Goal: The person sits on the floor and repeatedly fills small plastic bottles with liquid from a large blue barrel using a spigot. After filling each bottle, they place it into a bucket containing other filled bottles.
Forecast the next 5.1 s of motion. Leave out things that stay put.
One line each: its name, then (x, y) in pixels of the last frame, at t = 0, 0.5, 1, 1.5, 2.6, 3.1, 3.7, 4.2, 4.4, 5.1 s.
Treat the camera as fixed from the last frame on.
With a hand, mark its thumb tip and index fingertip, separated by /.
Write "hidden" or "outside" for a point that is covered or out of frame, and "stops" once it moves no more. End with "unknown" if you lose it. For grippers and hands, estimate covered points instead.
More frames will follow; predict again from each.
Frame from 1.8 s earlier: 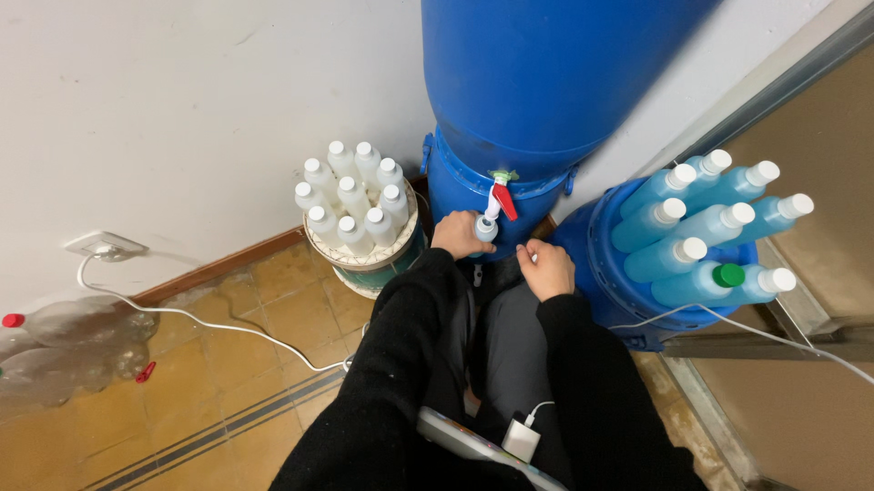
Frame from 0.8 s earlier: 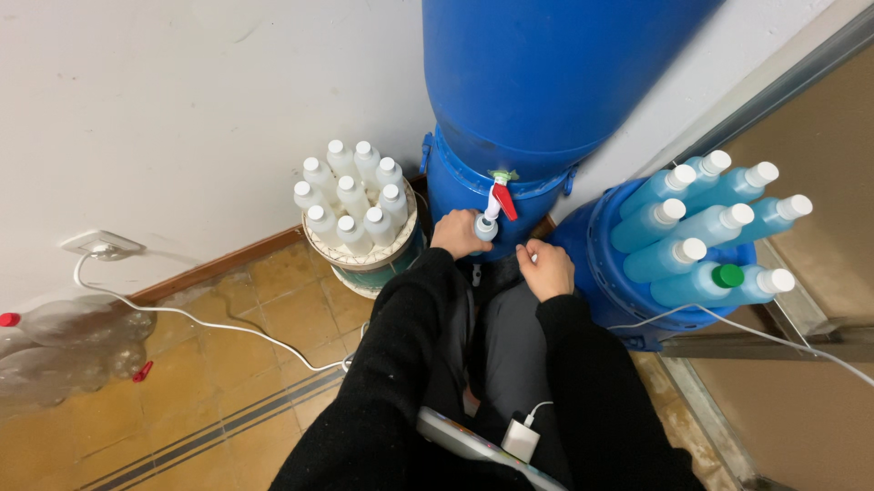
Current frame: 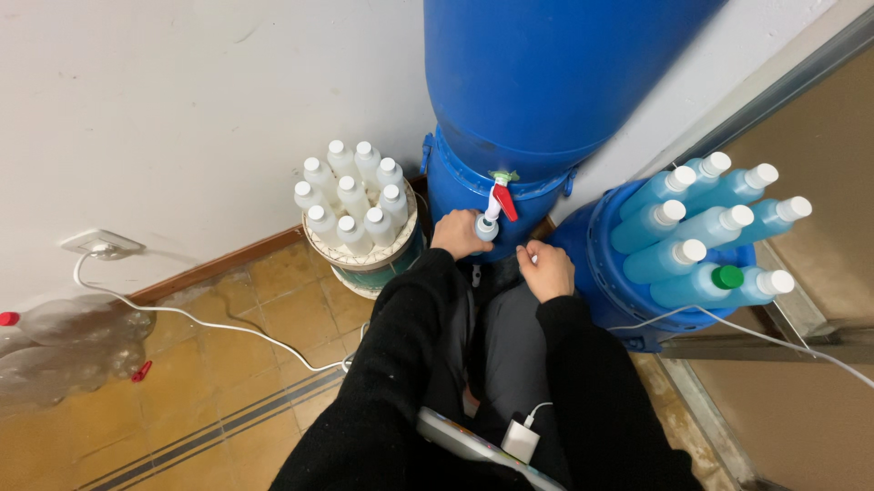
plastic bottle of blue liquid: (485, 232) (486, 232) (489, 233) (490, 232) (492, 232) (492, 234) (493, 263) (551, 313) (573, 340) (654, 365)
white bottle cap: hidden hidden hidden hidden hidden hidden (544, 266) (573, 307) (601, 339) (688, 366)
red spigot handle: (505, 202) (505, 202) (509, 201) (508, 202) (511, 203) (509, 197) (526, 199) stops
left hand: (498, 249)/(482, 226) (499, 249)/(483, 226) (501, 251)/(486, 226) (503, 251)/(487, 228) (503, 251)/(489, 227) (504, 251)/(489, 228) (497, 286)/(498, 258) (568, 348)/(557, 307) (588, 379)/(582, 335) (653, 403)/(648, 366)
right hand: (519, 249)/(530, 267) (532, 228)/(525, 243) (508, 222)/(513, 193) (510, 225)/(515, 199) (514, 223)/(517, 192) (535, 205)/(512, 184) (536, 268)/(539, 245) (564, 322)/(574, 310) (611, 352)/(605, 345) (677, 374)/(695, 366)

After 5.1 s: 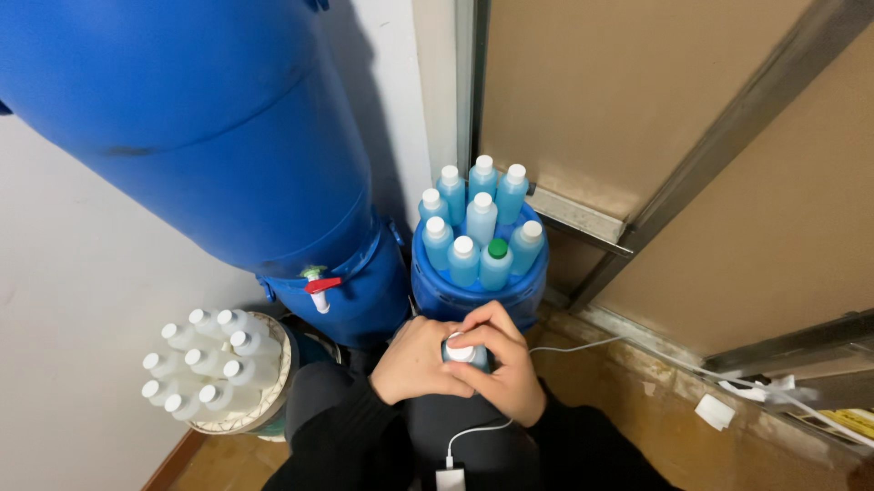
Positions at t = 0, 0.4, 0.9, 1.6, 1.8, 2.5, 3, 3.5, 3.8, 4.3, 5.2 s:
plastic bottle of blue liquid: (467, 356) (481, 339) (531, 301) (561, 209) (544, 209) (535, 215) stops
white bottle cap: (460, 348) (479, 323) (537, 292) (583, 184) (561, 190) (545, 200) stops
translucent plastic bottle: (481, 221) (481, 221) (481, 221) (484, 224) (480, 227) (486, 196) (403, 312) (368, 394) (352, 436) (370, 444) (364, 319)
white bottle cap: (482, 200) (482, 200) (482, 200) hidden hidden (461, 177) (395, 295) (365, 365) (336, 416) (353, 419) hidden
left hand: (471, 389)/(456, 361) (499, 357)/(477, 339) (551, 324)/(532, 298) (492, 205)/(499, 183) (483, 211)/(489, 194) (473, 193)/(460, 162) (413, 317)/(378, 268) (383, 408)/(367, 370) (366, 469)/(368, 422) outside/(380, 430) (372, 336)/(365, 307)
right hand: (444, 363)/(452, 348) (479, 355)/(476, 322) (538, 308)/(539, 273) (567, 190)/(584, 169) (547, 195)/(558, 179) (536, 204)/(547, 184) (392, 326)/(394, 263) (338, 365)/(370, 364) (337, 421)/(328, 423) (328, 441)/(352, 414) (320, 295)/(339, 276)

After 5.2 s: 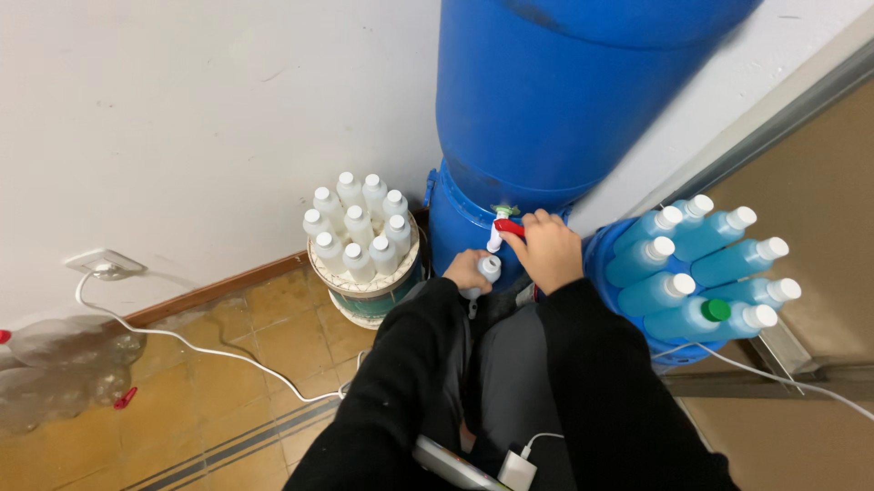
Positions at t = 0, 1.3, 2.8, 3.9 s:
right hand: (503, 235)/(526, 229) (513, 221)/(530, 248) (512, 277)/(522, 294) (525, 284)/(517, 280)

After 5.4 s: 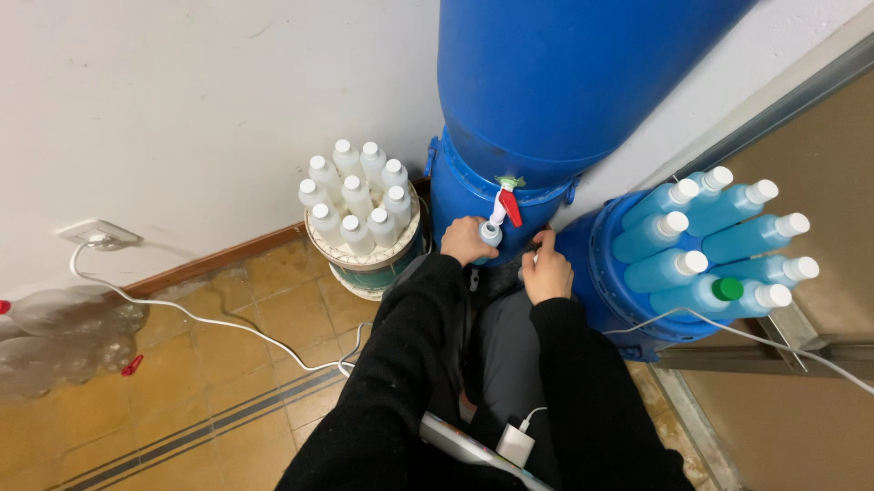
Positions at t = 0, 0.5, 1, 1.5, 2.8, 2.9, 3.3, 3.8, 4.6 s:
right hand: (532, 254)/(537, 242) (526, 255)/(526, 258) (517, 256)/(525, 269) (521, 251)/(520, 252) (519, 233)/(523, 208) (520, 230)/(520, 199) stops

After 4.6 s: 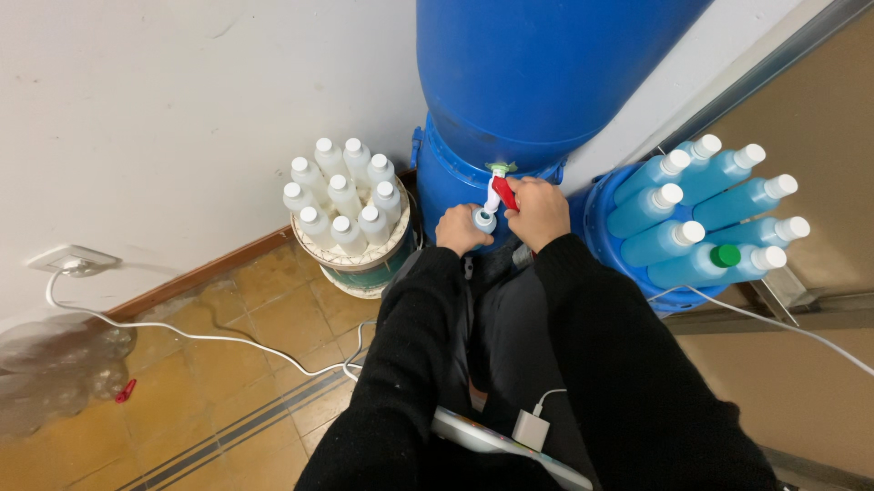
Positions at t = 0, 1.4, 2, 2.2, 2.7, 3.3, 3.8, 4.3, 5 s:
translucent plastic bottle: (482, 222) (483, 223) (484, 226) (485, 237) (510, 284) (638, 336) (745, 326) (823, 234) (699, 214)
white bottle cap: hidden hidden hidden hidden (536, 278) (708, 345) (792, 321) (868, 219) (784, 201)
left hand: (492, 244)/(482, 215) (493, 244)/(484, 216) (494, 247)/(485, 219) (491, 259)/(486, 229) (526, 311)/(515, 271) (658, 377)/(637, 331) (718, 348)/(707, 315) (818, 272)/(865, 223) (699, 227)/(722, 188)
right hand: (509, 214)/(508, 180) (511, 214)/(510, 185) (533, 206)/(511, 177) (532, 233)/(528, 215) (516, 284)/(528, 271) (653, 344)/(676, 326) (821, 347)/(839, 288) (841, 351)/outside (712, 441)/(684, 426)

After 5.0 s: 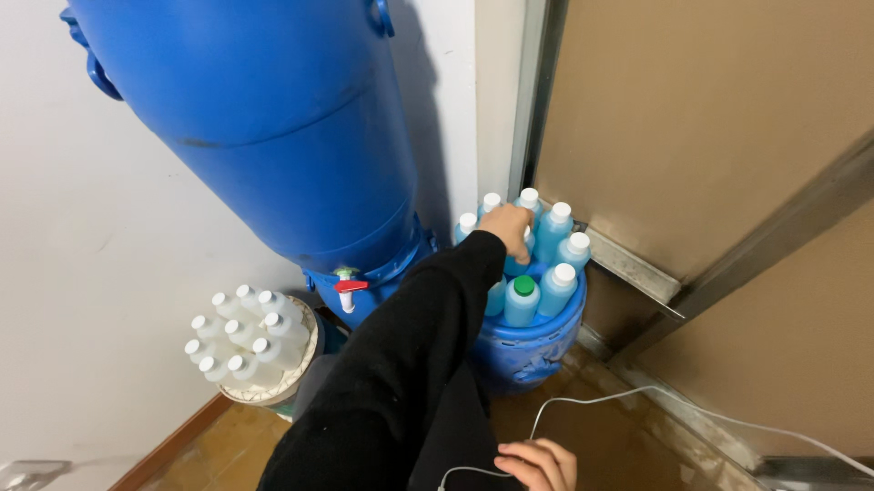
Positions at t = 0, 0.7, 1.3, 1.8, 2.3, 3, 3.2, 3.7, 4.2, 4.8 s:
translucent plastic bottle: (276, 353) (276, 353) (276, 353) (263, 353) (296, 416) (340, 483) outside outside (345, 357) (377, 323)
white bottle cap: (261, 345) (261, 345) (261, 345) (289, 370) (332, 409) (347, 436) (351, 445) (365, 469) hidden hidden
left hand: (518, 265)/(527, 228) (389, 264)/(387, 226) (257, 360)/(249, 343) (272, 355)/(259, 345) (290, 417)/(273, 408) outside/(359, 487) outside outside (354, 379)/(352, 339) (384, 345)/(376, 313)
right hand: (505, 465)/(493, 458) (488, 490)/(463, 457) (392, 488)/(362, 466) (389, 478)/(369, 458) (291, 433)/(290, 364) (314, 428)/(336, 440) (291, 481)/(303, 480) outside/(321, 470) (331, 328)/(336, 341) (349, 294)/(369, 280)

